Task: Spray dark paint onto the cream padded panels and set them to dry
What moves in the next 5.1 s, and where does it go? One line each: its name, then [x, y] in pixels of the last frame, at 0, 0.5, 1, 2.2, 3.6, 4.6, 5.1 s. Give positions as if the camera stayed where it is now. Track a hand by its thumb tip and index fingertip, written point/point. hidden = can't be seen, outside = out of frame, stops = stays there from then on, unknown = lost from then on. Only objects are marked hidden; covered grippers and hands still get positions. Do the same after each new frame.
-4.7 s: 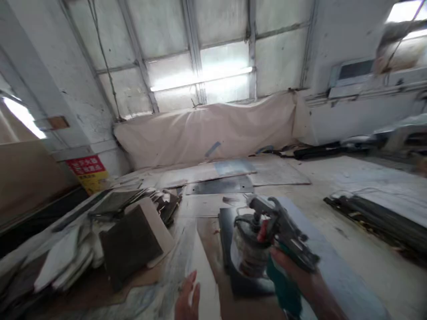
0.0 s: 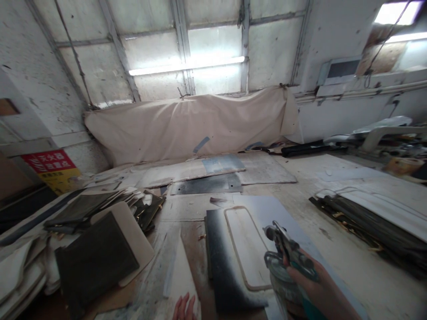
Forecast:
spray gun with cup, teal handle and green hose: [287, 265] [288, 271] [273, 284] [310, 305] outside outside outside
right hand: [286, 264]/[283, 262] [290, 273]/[286, 269] [273, 288]/[274, 289] [311, 308]/[309, 302] outside unknown

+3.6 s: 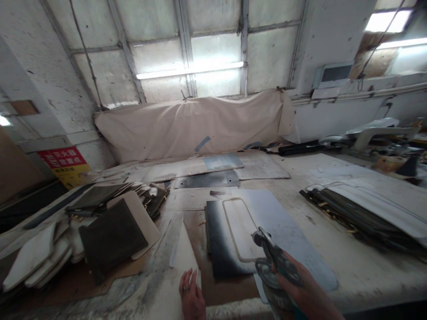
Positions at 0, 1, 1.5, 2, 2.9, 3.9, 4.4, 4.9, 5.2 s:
spray gun with cup, teal handle and green hose: [274, 265] [284, 263] [290, 262] [281, 270] [293, 272] [295, 287] [303, 291] [290, 307] [301, 312]

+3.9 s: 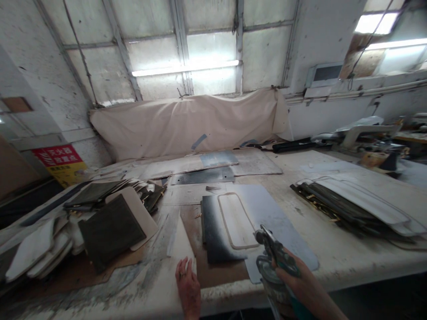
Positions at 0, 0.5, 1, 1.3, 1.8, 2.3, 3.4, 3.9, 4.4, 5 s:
spray gun with cup, teal handle and green hose: [274, 261] [281, 264] [268, 277] [278, 280] [294, 281] [280, 290] [296, 292] [283, 300] [278, 299] [299, 297]
right hand: [276, 268]/[274, 266] [283, 270]/[280, 267] [272, 283]/[270, 284] [278, 288]/[275, 285] [296, 291]/[294, 287] [283, 303]/[278, 294] [299, 302]/[294, 296] [285, 311]/[278, 301] [282, 312]/[276, 302] [301, 309]/[296, 300]

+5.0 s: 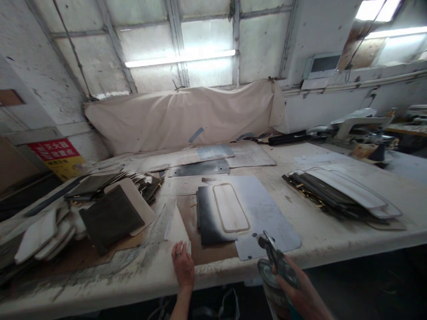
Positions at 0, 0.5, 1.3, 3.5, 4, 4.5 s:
spray gun with cup, teal handle and green hose: [274, 264] [257, 267] [260, 268] [237, 187] [226, 187] [226, 191]
right hand: [274, 272]/[271, 267] [257, 276]/[253, 270] [260, 278]/[257, 272] [232, 179]/[232, 181] [221, 179]/[221, 180] [220, 183]/[219, 184]

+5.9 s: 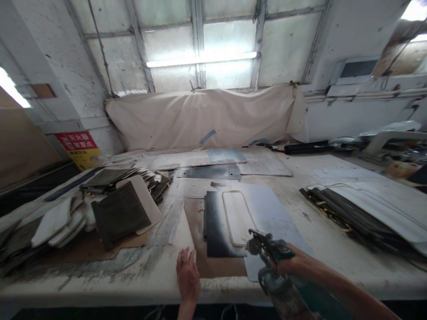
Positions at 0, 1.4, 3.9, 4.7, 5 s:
spray gun with cup, teal handle and green hose: [277, 266] [281, 241] [173, 224] stops
right hand: [281, 270]/[276, 265] [271, 231]/[267, 230] [208, 257]/[211, 240] [189, 252]/[198, 219] [164, 238]/[174, 210]

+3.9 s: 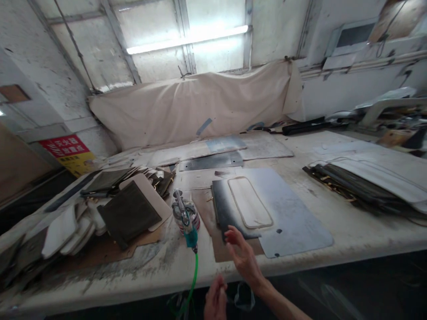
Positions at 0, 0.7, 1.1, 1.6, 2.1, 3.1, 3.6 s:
spray gun with cup, teal handle and green hose: [185, 218] [185, 218] [183, 217] [182, 208] hidden hidden [265, 229]
right hand: [229, 244]/[229, 227] [209, 241]/[213, 209] [182, 232]/[187, 203] [177, 218]/[179, 205] unknown

